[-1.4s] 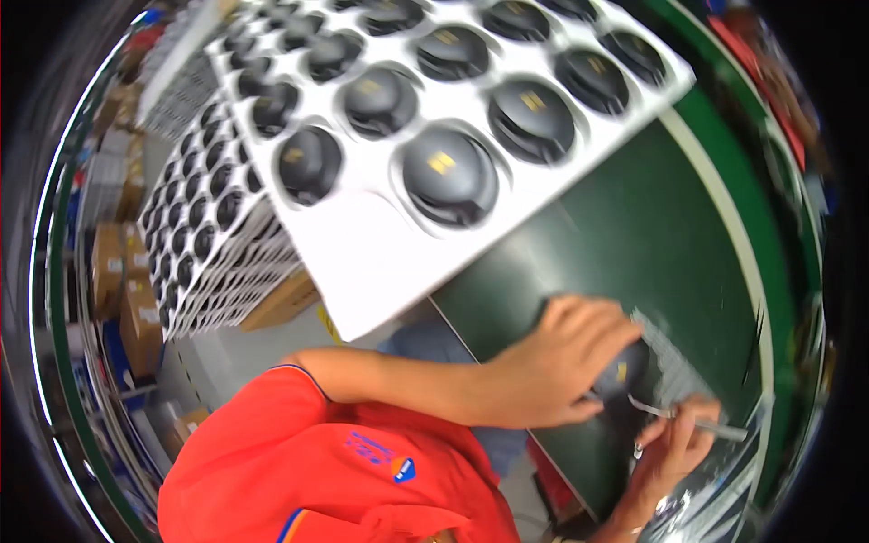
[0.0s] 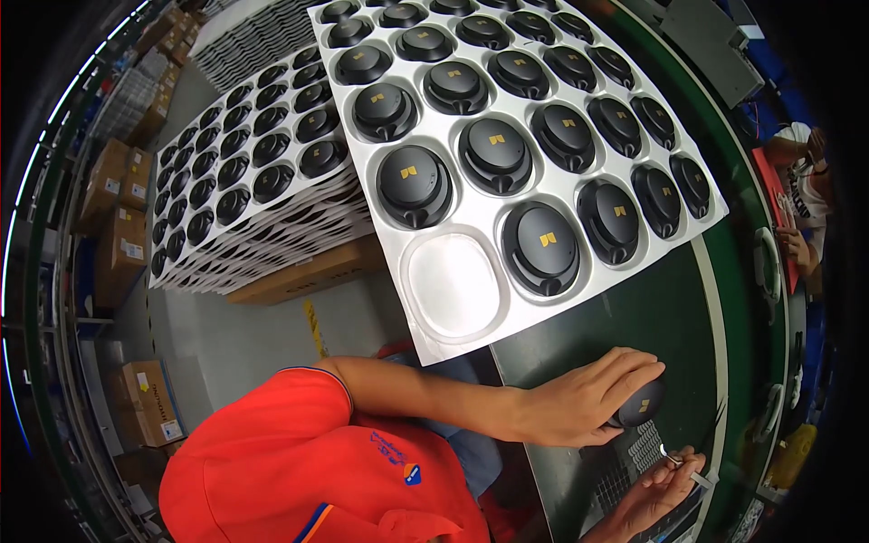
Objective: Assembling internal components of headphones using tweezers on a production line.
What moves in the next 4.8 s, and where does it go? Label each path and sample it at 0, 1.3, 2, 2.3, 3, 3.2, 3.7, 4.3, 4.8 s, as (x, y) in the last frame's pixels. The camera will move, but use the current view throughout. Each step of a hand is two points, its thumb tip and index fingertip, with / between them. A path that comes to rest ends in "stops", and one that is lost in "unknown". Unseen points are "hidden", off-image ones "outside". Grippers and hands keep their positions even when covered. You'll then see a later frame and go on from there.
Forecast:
silver tweezers: (690, 472) (691, 478) (690, 472) (686, 470) (666, 442) (664, 441) (659, 439) (646, 452) (641, 457)
small curved grey adhesive strip: (664, 451) (662, 454) hidden hidden (615, 416) (612, 415) (609, 417) (613, 410) (615, 404)
left hand: (612, 430)/(658, 363) (610, 447)/(661, 383) (617, 428)/(662, 371) (618, 428)/(663, 374) (608, 409)/(652, 358) (608, 408)/(653, 360) (609, 410)/(654, 363) (605, 404)/(649, 354) (603, 409)/(649, 343)
right hand: (694, 464)/(689, 451) (694, 468)/(688, 462) (690, 459)/(678, 463) (686, 459)/(675, 462) (665, 428)/(661, 432) (655, 428)/(658, 429) (654, 427)/(656, 427) (629, 440)/(644, 434) (640, 464)/(653, 453)

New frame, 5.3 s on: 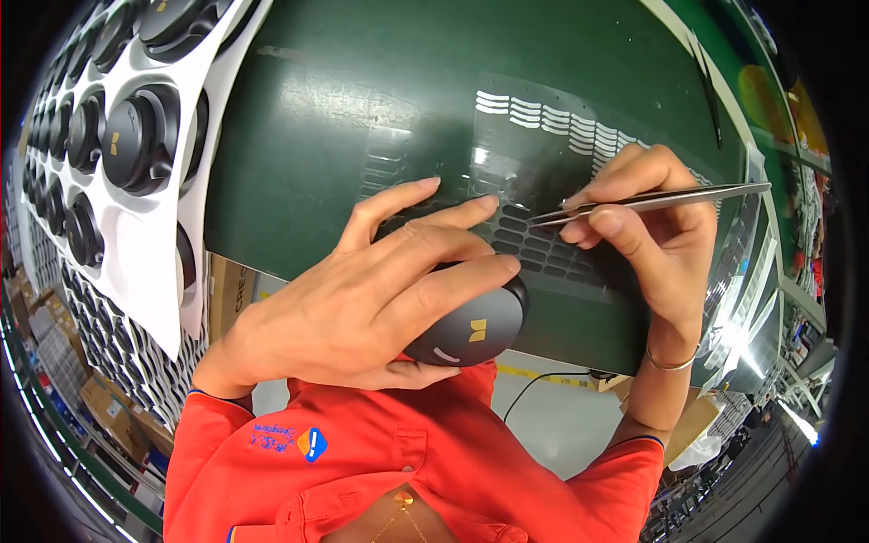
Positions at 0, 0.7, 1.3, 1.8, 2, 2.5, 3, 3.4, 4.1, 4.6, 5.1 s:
black earcup shell with gold logo: (466, 312) (477, 317) (483, 137) (465, 320) (461, 336) (465, 346) (455, 371) (443, 383) (447, 386) (453, 375) (444, 377)
silver tweezers: (652, 201) (644, 194) (760, 391) (708, 338) (692, 340) (700, 337) (697, 345) (688, 353) (690, 363) (679, 376) (636, 406)
left hand: (451, 360)/(500, 276) (456, 361)/(508, 255) (283, 416)/(525, 51) (524, 388)/(129, 213) (508, 392)/(101, 298) (498, 406)/(73, 348) (489, 423)/(78, 369) (433, 450)/(73, 383) (519, 475)/(126, 355) (603, 441)/(243, 299) (428, 423)/(172, 340)
right hand: (597, 206)/(603, 187) (587, 198)/(590, 186) (795, 403)/(772, 357) (670, 339)/(722, 302) (652, 340)/(702, 299) (697, 330)/(695, 294) (690, 334)/(691, 305) (695, 370)/(692, 305) (670, 371)/(691, 308) (657, 390)/(692, 324) (568, 445)/(646, 415)

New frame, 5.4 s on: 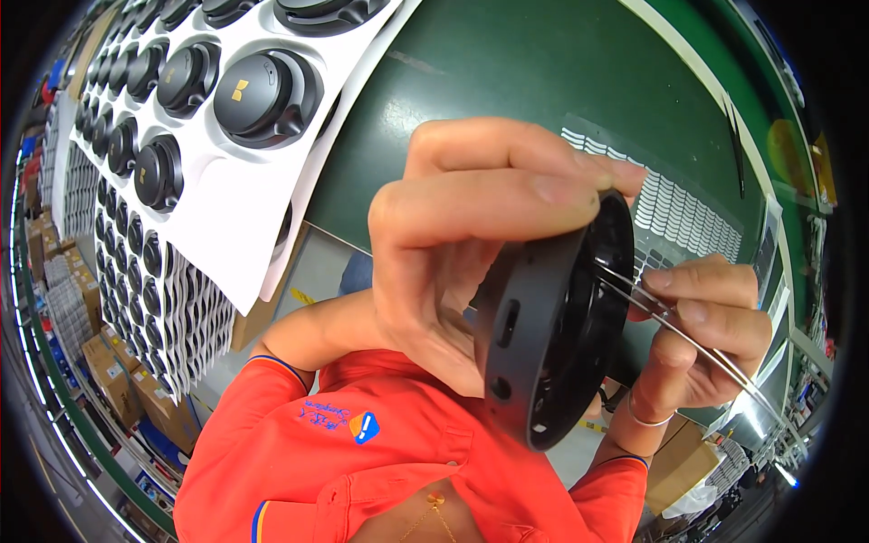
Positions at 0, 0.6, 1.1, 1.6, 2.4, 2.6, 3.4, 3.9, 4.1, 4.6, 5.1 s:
black earcup shell with gold logo: (557, 320) (543, 394) (434, 459) (229, 222) (215, 213) stops
silver tweezers: (699, 346) (675, 369) (709, 436) (662, 215) outside stops
white tray of earcups: (193, 75) (193, 75) (193, 75) (193, 75) (184, 33) (179, 28) outside outside hidden hidden hidden
left hand: (575, 351)/(560, 184) (557, 392)/(582, 319) (431, 473)/(365, 507) (197, 282)/(184, 199) (83, 155)/(103, 139) (84, 140)/(100, 131) (71, 129)/(82, 116) (84, 205)/(85, 197) (219, 265)/(218, 252) (290, 143)/(263, 126) (213, 145)/(190, 144)
right hand: (640, 368)/(693, 315) (558, 428)/(584, 390) (691, 489)/(696, 426) (716, 251)/(712, 206) unknown

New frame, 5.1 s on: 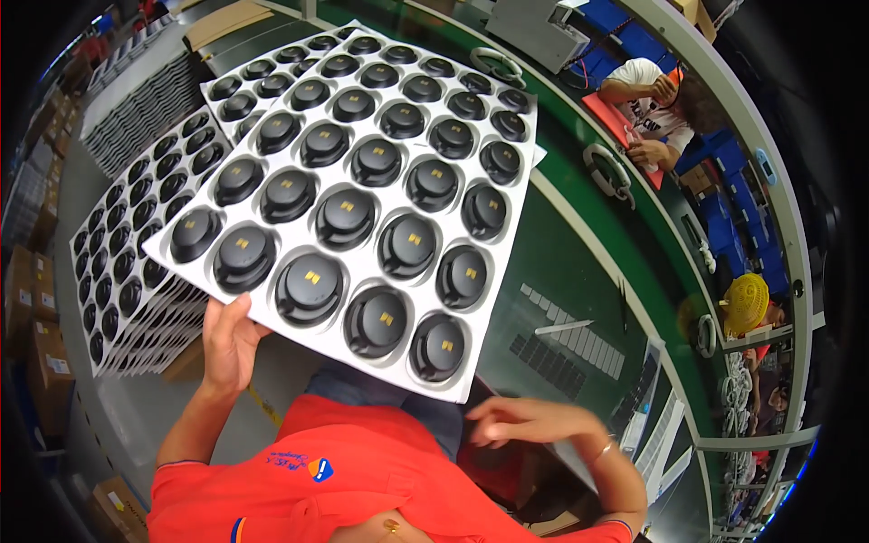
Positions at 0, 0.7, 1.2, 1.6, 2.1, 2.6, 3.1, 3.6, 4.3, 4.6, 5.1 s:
silver tweezers: (563, 327) (563, 327) (563, 327) (563, 327) (563, 327) (563, 327) (563, 327) (563, 327) (563, 327) (563, 327) outside
white tray of earcups: (380, 147) (360, 163) (366, 169) (363, 160) (458, 130) (543, 294) (556, 393) (547, 366) (581, 473) stops
left hand: (242, 296)/(247, 263) (230, 299)/(225, 277) (218, 300)/(210, 270) (177, 215)/(183, 191) (240, 88)/(241, 83) (535, 99)/(543, 95) (618, 237)/(624, 235) (596, 207)/(596, 200) (485, 533)/(503, 533) outside outside
right hand: (492, 419)/(481, 410) (519, 94)/(512, 102) (530, 71)/(520, 75) (561, 114)/(548, 112) (590, 196)/(579, 194) (495, 494)/(471, 500) (468, 536)/outside (468, 536)/outside outside outside outside

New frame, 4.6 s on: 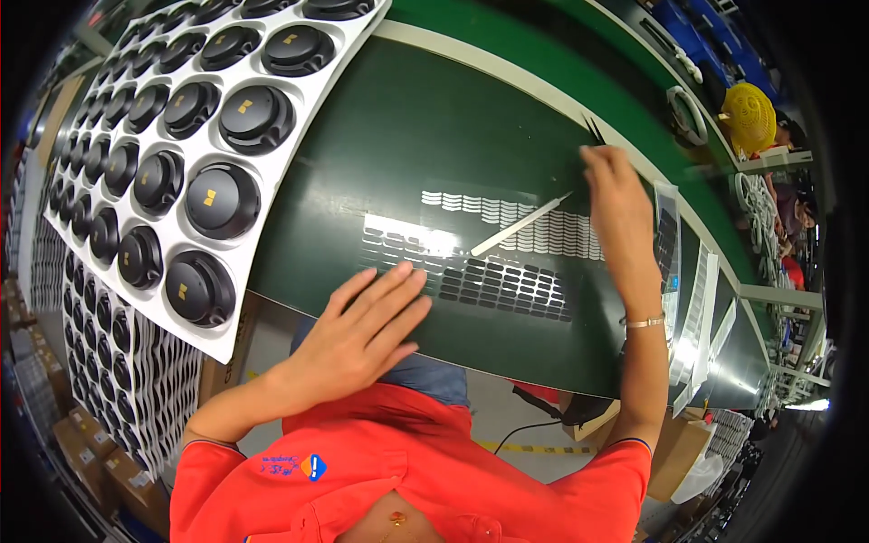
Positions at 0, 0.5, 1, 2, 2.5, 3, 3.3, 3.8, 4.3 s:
silver tweezers: (520, 225) (585, 218) (541, 198) (482, 205) (463, 184) (451, 186) (453, 182) (469, 192) (617, 223)
small curved grey adhesive strip: hidden hidden hidden hidden hidden hidden (451, 224) (507, 216) (564, 210)
left hand: (404, 351)/(425, 307) (428, 349)/(446, 313) (438, 295)/(448, 251) (421, 290)/(433, 276) (433, 295)/(443, 282) (436, 295)/(443, 286) (441, 295)/(448, 286) (430, 311)/(431, 287) (198, 343)/(194, 270)
right hand: (597, 178)/(593, 156) (598, 225)/(597, 207) (563, 197)/(530, 197) (518, 239)/(501, 235) (507, 200)/(504, 201) (507, 198)/(506, 204) (509, 194)/(505, 201) (529, 193)/(523, 192) (634, 204)/(610, 194)

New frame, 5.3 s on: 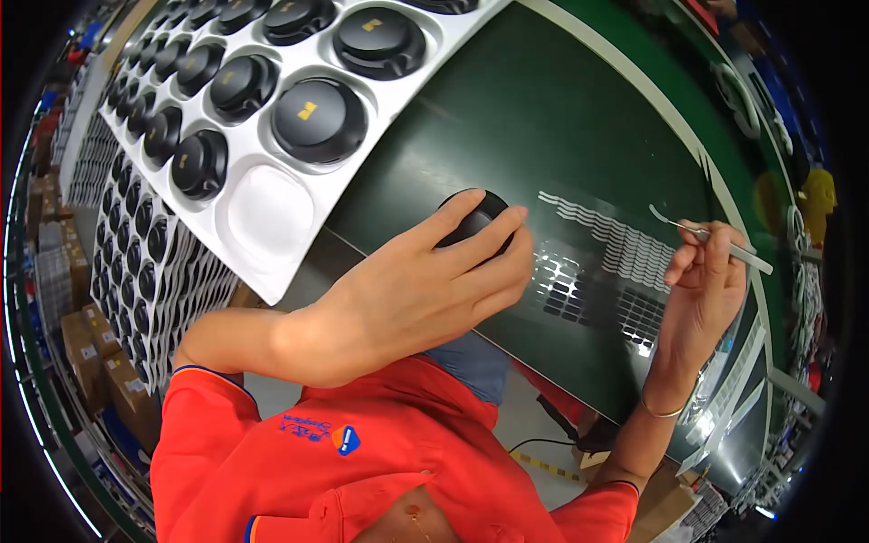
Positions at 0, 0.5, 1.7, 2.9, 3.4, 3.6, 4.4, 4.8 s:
black earcup shell with gold logo: (475, 231) (477, 245) (552, 226) (549, 220) (545, 227) (550, 228) (496, 356) (501, 353)
silver tweezers: (720, 244) (698, 255) (646, 264) (649, 280) (598, 324) (608, 325) (653, 252) (637, 271)
small curved grey adhesive strip: (659, 214) (618, 250) (549, 269) (546, 260) (544, 266) (547, 267) (480, 369) (480, 369)
left hand: (465, 280)/(513, 253) (486, 296)/(465, 182) (538, 260)/(544, 155) (534, 260)/(545, 152) (529, 274)/(525, 153) (535, 271)/(535, 156) (487, 373)/(535, 305) (490, 375)/(538, 317)
right hand: (726, 235)/(706, 223) (702, 242)/(685, 243) (644, 249)/(639, 252) (632, 271)/(638, 255) (569, 342)/(613, 312) (576, 333)/(616, 306) (626, 255)/(633, 243) (598, 279)/(609, 265)

